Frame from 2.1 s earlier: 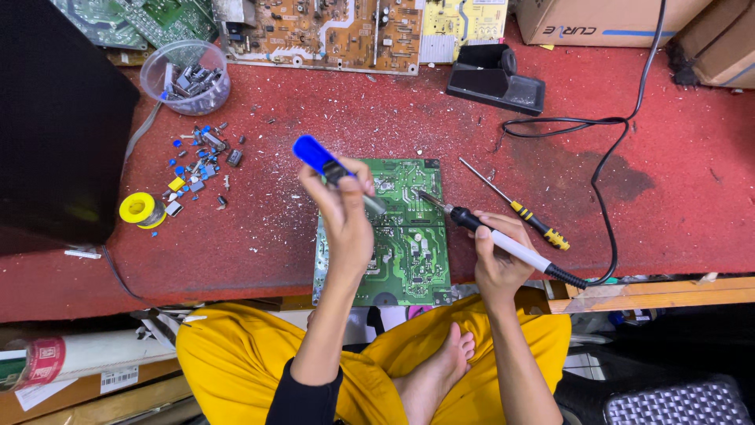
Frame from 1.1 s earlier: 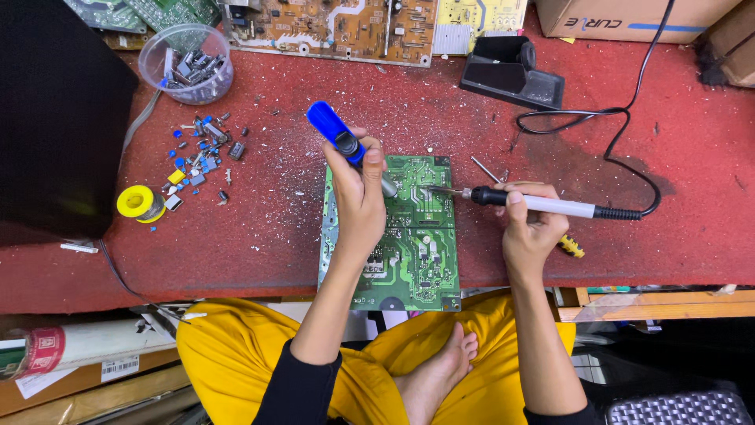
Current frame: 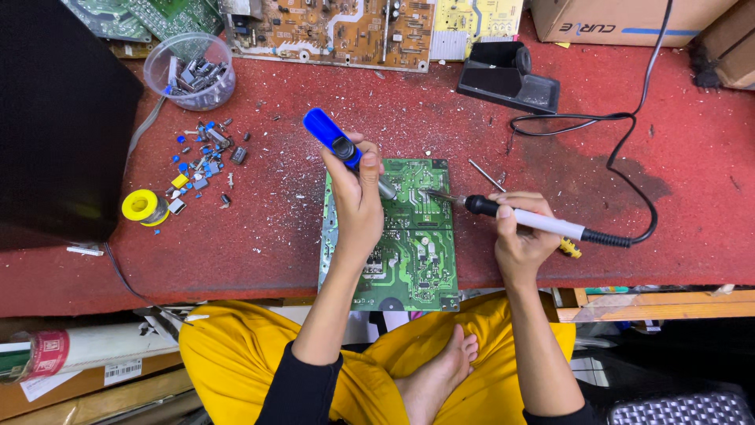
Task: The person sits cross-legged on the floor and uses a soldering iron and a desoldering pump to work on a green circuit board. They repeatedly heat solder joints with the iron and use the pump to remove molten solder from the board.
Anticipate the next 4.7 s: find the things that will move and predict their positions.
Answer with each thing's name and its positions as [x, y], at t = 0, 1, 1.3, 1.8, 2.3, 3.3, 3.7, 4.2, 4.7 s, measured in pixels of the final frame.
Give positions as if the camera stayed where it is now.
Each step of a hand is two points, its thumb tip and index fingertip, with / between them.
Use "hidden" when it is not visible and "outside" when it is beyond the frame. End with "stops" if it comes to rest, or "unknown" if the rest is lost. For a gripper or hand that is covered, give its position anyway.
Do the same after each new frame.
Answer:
blue and silver desoldering pump: [349, 153] [348, 157] [347, 158] [389, 144] [395, 142] [309, 201] stops
white and black soldering iron: [523, 217] [515, 233] [518, 232] [547, 226] [552, 225] [533, 208] [528, 205] stops
left hand: [366, 153]/[362, 140] [365, 156]/[362, 144] [363, 157]/[360, 145] [409, 148]/[400, 126] [416, 146]/[406, 128] [318, 199]/[313, 180] stops
right hand: [502, 202]/[501, 204] [487, 215]/[488, 219] [493, 216]/[493, 217] [533, 210]/[532, 211] [535, 207]/[533, 210] [517, 194]/[512, 197] [512, 191]/[507, 195] stops

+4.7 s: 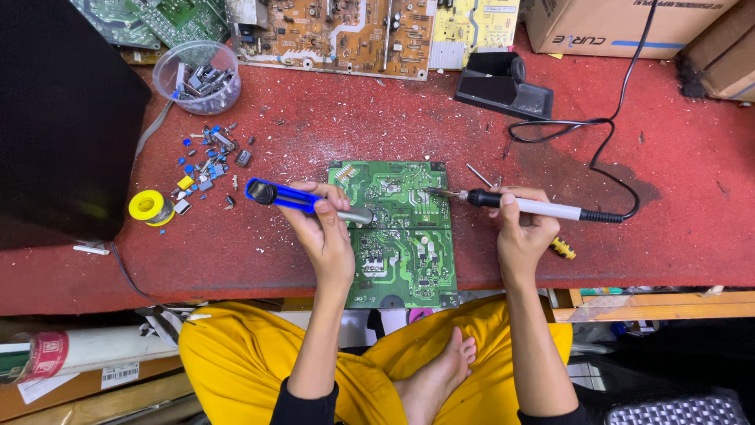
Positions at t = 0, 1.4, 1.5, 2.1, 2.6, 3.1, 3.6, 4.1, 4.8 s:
blue and silver desoldering pump: [310, 203] [309, 202] [309, 202] [317, 198] [336, 197] [330, 190] [349, 176] [388, 141] [421, 147]
left hand: [319, 198]/[314, 183] [319, 198]/[314, 183] [317, 198]/[313, 182] [336, 190]/[322, 178] [274, 205]/[348, 211] [322, 177]/[318, 180] [365, 172]/[359, 158] [412, 142]/[402, 123] [442, 154]/[439, 143]

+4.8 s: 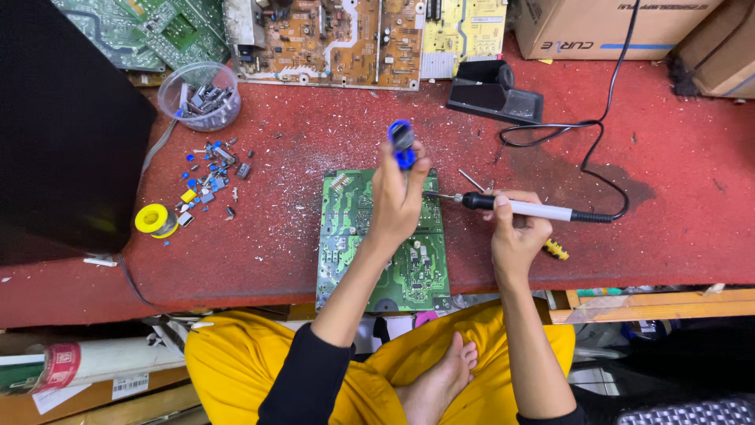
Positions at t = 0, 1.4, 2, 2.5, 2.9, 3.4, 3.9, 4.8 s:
blue and silver desoldering pump: [405, 155] [344, 180] stops
left hand: [424, 160]/[422, 150] [360, 177]/[358, 170] stops

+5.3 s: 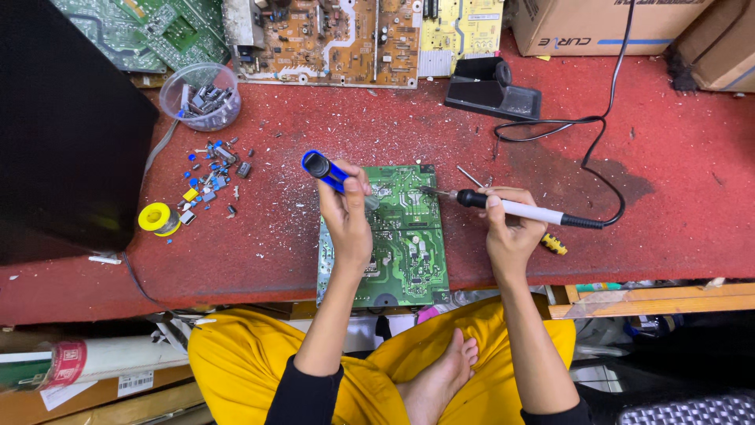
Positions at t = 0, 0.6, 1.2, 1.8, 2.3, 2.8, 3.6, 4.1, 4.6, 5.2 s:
blue and silver desoldering pump: [339, 181] [336, 179] [345, 164] [348, 169] [375, 154] [391, 147] [299, 218] [292, 221] stops
left hand: [349, 177]/[356, 174] [326, 178]/[353, 174] [341, 153]/[343, 144] [363, 160]/[352, 144] [395, 152]/[384, 139] [411, 152]/[407, 146] [313, 211]/[301, 203] [304, 212]/[294, 206] stops

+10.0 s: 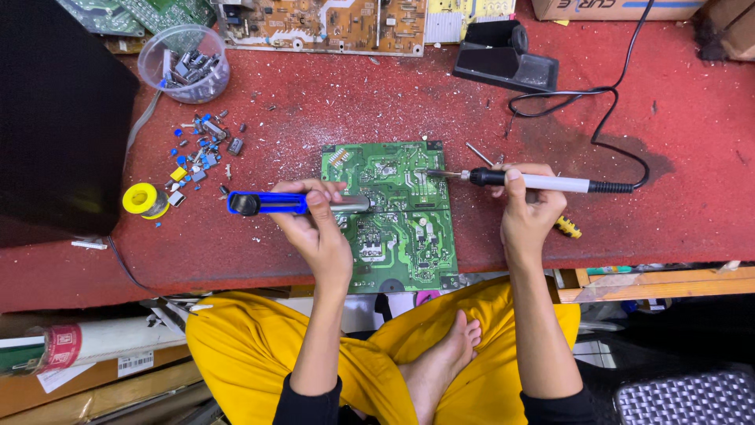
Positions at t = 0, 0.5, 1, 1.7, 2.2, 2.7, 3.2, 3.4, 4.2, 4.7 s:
blue and silver desoldering pump: [300, 203] [297, 204] [295, 205] [296, 210] [247, 290] [257, 316] [254, 284] [253, 275] [262, 263] [264, 261]
white and black soldering iron: [528, 181] [531, 177] [532, 180] [546, 183] [560, 183] [538, 205] [536, 216] [532, 215] [542, 213] [539, 211]
left hand: [311, 191]/[301, 183] [308, 192]/[296, 185] [306, 193]/[295, 186] [306, 197]/[295, 188] [246, 284]/[225, 269] [263, 314]/[244, 306] [197, 313]/[199, 292] [214, 296]/[216, 284] [221, 283]/[225, 269] [234, 276]/[231, 268]
right hand: [510, 167]/[506, 172] [517, 162]/[512, 167] [515, 164]/[512, 169] [534, 168]/[531, 171] [560, 171]/[553, 169] [523, 194]/[526, 185] [515, 207]/[522, 200] [511, 207]/[518, 199] [527, 202]/[531, 203] [522, 198]/[526, 198]

